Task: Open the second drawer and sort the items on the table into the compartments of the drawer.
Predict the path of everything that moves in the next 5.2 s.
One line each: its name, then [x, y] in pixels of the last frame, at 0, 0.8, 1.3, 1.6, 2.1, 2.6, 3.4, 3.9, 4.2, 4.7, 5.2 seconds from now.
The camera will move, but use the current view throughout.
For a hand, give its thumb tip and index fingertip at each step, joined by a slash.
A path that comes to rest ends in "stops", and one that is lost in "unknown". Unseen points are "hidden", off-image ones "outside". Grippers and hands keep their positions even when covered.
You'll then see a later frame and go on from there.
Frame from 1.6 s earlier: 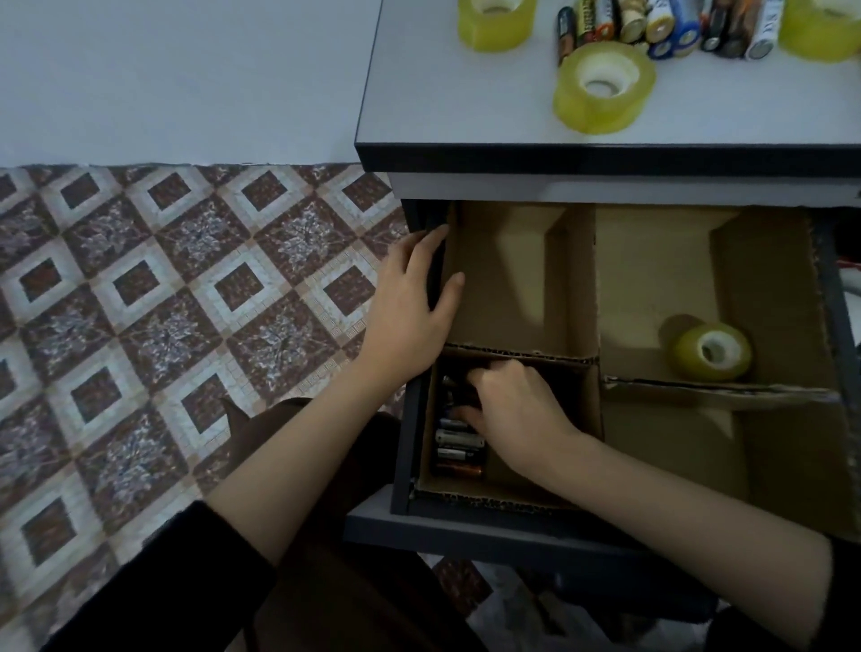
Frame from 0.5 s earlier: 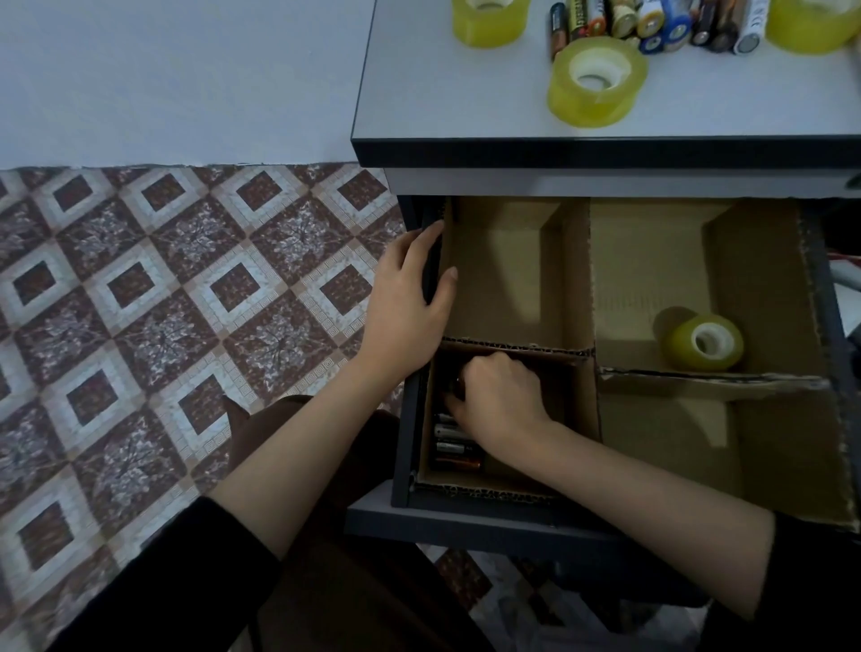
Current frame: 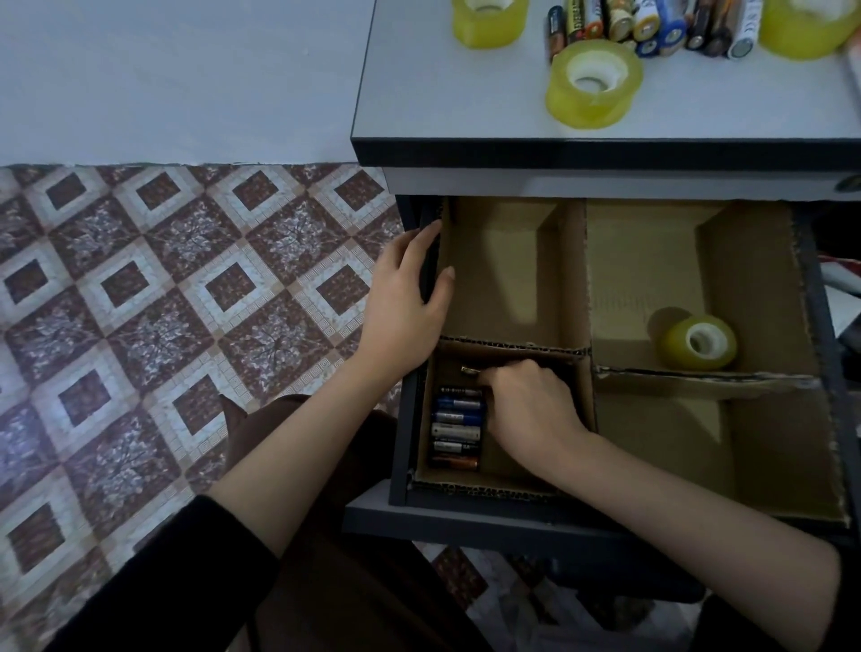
white Maybright battery: [644, 16] [644, 16] [644, 16] [644, 16] [644, 16] [644, 16] [644, 16] outside outside [541, 334] [476, 383]
orange and black battery: [720, 27] [720, 27] [720, 27] [720, 27] [720, 27] [720, 27] [717, 21] outside outside [685, 307] [588, 375]
left hand: [448, 263]/[434, 213] [447, 264]/[434, 212] [443, 267]/[436, 218] [440, 273]/[433, 235] [448, 256]/[456, 230] outside [657, 46]/outside [657, 17]/outside outside [568, 330]/[570, 293] [473, 381]/[484, 358]
right hand: [494, 401]/[476, 392] [476, 410]/[470, 363] [477, 402]/[476, 392] [485, 394]/[482, 373] [585, 332]/[569, 332] outside [698, 46]/outside outside outside [686, 304]/[669, 285] [587, 396]/[579, 366]

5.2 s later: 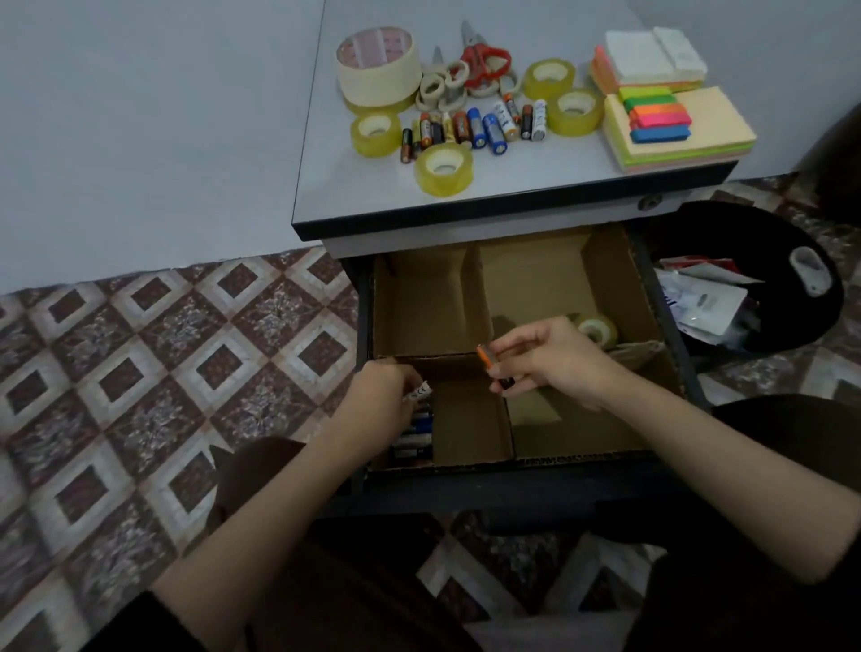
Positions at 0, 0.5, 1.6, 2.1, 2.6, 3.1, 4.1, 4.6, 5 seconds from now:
white Maybright battery: [418, 393] hidden [413, 383] [413, 383] [413, 383] [413, 383] [421, 437] [419, 454] [420, 453]
orange and black battery: [494, 366] [490, 356] [453, 455] [453, 461] [453, 461] [453, 461] hidden hidden [450, 461]
left hand: [413, 389]/[422, 371] [409, 381]/[413, 373] [382, 325]/[375, 290] stops
right hand: [490, 379]/[482, 358] [484, 364]/[475, 345] [453, 435]/[450, 435] [449, 410]/[444, 414] [433, 395]/[424, 386] [432, 400]/[424, 398] [431, 425]/[427, 426] [425, 432]/[417, 425] [449, 448]/[456, 453]

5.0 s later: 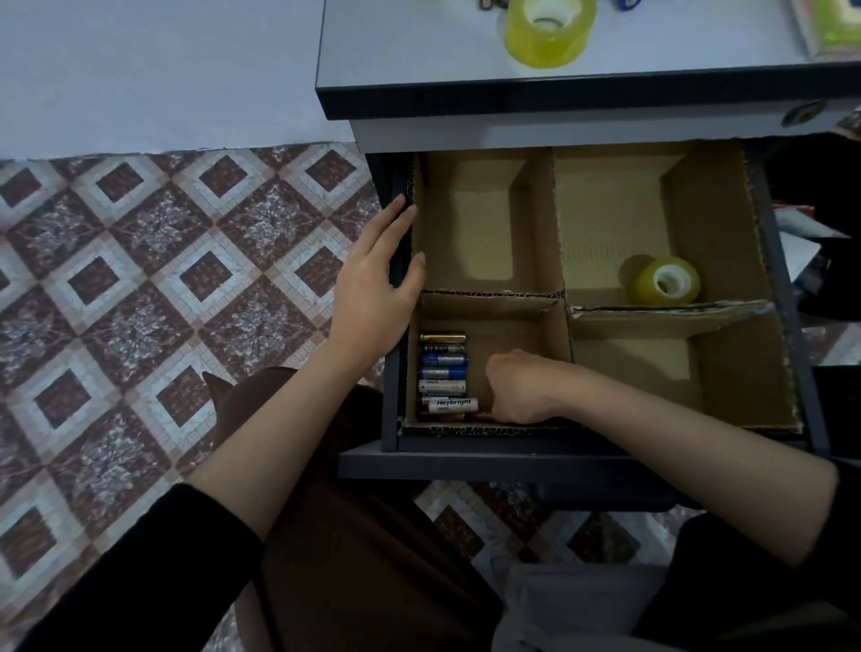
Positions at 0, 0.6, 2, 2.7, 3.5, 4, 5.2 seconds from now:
white Maybright battery: [453, 403] [453, 403] [493, 415] stops
orange and black battery: [487, 415] [447, 323] stops
left hand: [416, 248]/[411, 200] [417, 250]/[411, 201] [416, 249]/[410, 200] [416, 245]/[410, 201] [438, 173]/[441, 164] outside outside
right hand: [490, 402]/[497, 408] [459, 333]/[448, 323] [489, 399]/[484, 405] [484, 380]/[467, 389] [642, 225]/[624, 223] outside outside

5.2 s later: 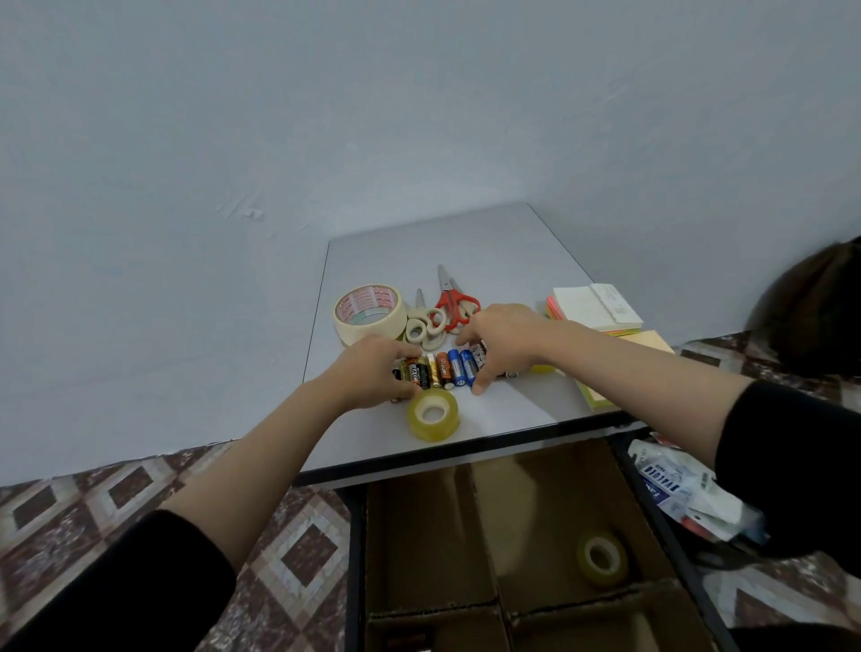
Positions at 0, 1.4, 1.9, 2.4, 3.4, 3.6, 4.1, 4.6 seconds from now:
pair of black and copper batteries: [417, 375] [413, 413] outside outside outside stops
blue battery: [470, 366] [461, 355] [488, 592] [507, 562] [509, 572] [493, 637] outside outside
left hand: [422, 384]/[422, 343] [426, 433]/[416, 372] outside outside outside [377, 584]/[391, 564] [368, 586]/[368, 544] [370, 588]/[370, 543]
right hand: [464, 385]/[450, 333] [455, 384]/[454, 338] [483, 587]/[470, 554] [500, 562]/[490, 533] [505, 577]/[500, 556] [491, 644]/[483, 629] outside outside

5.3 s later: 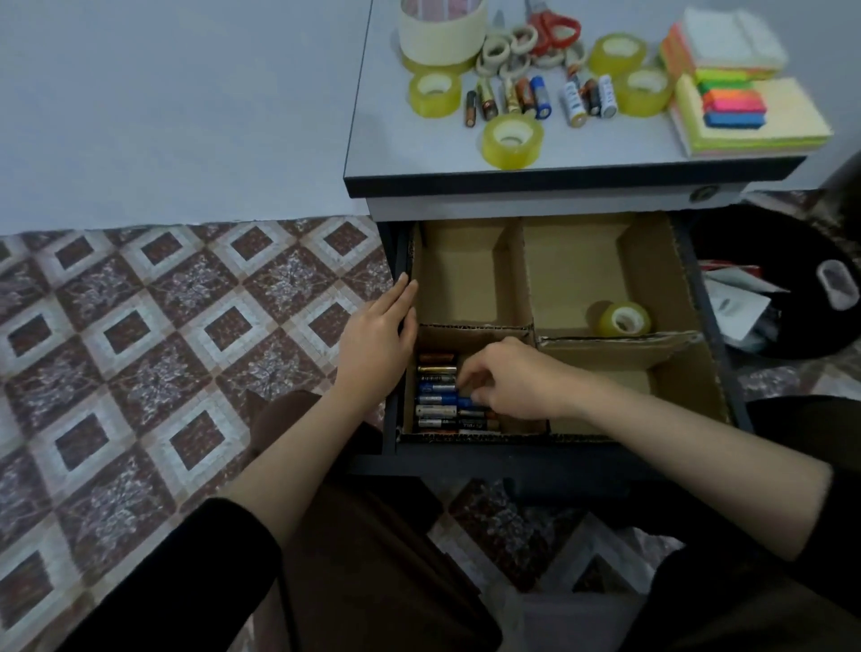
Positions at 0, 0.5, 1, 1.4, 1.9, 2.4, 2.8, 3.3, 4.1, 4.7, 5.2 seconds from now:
pair of black and yellow-green batteries: [479, 104] [479, 104] [479, 104] [479, 104] [487, 102] [494, 100] [497, 100] [489, 89] [479, 288] [480, 385] [488, 388]
white battery with yellow end: [573, 104] [573, 104] [573, 104] [573, 104] [573, 103] [569, 104] [568, 100] [568, 87] [634, 231] [570, 331] [570, 330]
left hand: [413, 314]/[416, 287] [410, 289]/[418, 271] [466, 115]/[465, 62] [476, 121]/[482, 60] [492, 123]/[496, 57] [497, 122]/[509, 62] [508, 120]/[514, 60] [503, 109]/[500, 49] [493, 316]/[496, 240] [491, 396]/[497, 367] [500, 385]/[481, 372]
right hand: [469, 391]/[449, 384] [549, 282]/[534, 281] [613, 91]/[601, 89] [577, 100]/[572, 95] [574, 120]/[563, 71] [563, 116]/[549, 68] [560, 117]/[547, 70] [561, 110]/[550, 51] [621, 226]/[611, 216] [563, 341]/[556, 313] [563, 340]/[556, 316]

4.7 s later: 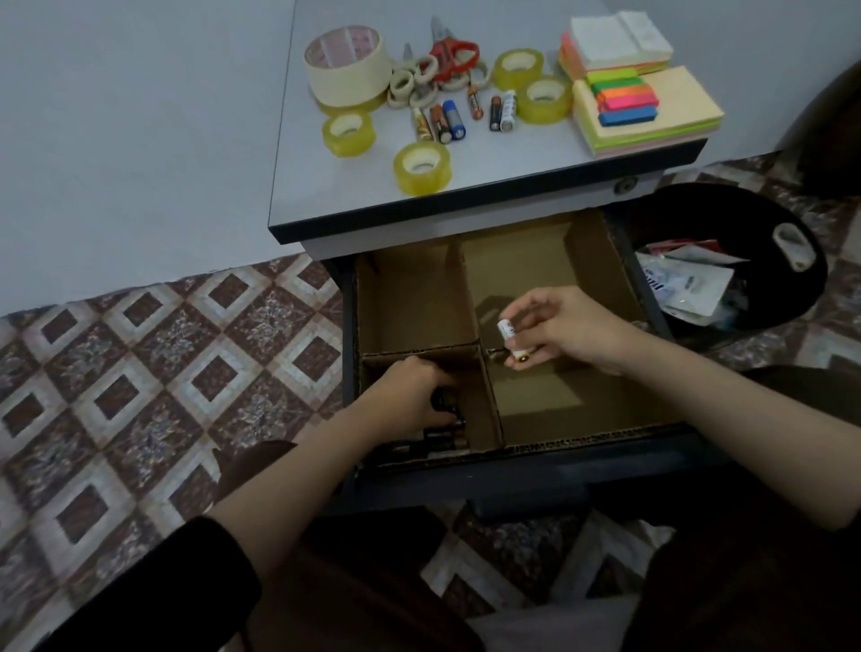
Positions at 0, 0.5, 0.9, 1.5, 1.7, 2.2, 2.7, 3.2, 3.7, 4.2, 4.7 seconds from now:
white battery with yellow end: [513, 340] [513, 340] [513, 342] [511, 348] [512, 347] [438, 394] [434, 392] [435, 393] [430, 389] [441, 389] [441, 389]
left hand: [454, 414]/[459, 383] [464, 401]/[446, 390] [430, 389]/[456, 387] [437, 387]/[437, 389] [424, 394]/[441, 390] [359, 331]/[350, 296] [360, 333]/[350, 299] [360, 334]/[350, 298] [360, 334]/[350, 299] [365, 303]/[366, 283] [381, 149]/[384, 154]
right hand: [509, 351]/[499, 324] [509, 350]/[499, 327] [508, 350]/[497, 328] [506, 353]/[497, 334] [507, 355]/[498, 338] [444, 387]/[441, 391] [452, 393]/[433, 388] [448, 405]/[434, 389] [454, 409]/[426, 391] [469, 298]/[462, 299] [549, 86]/[547, 102]

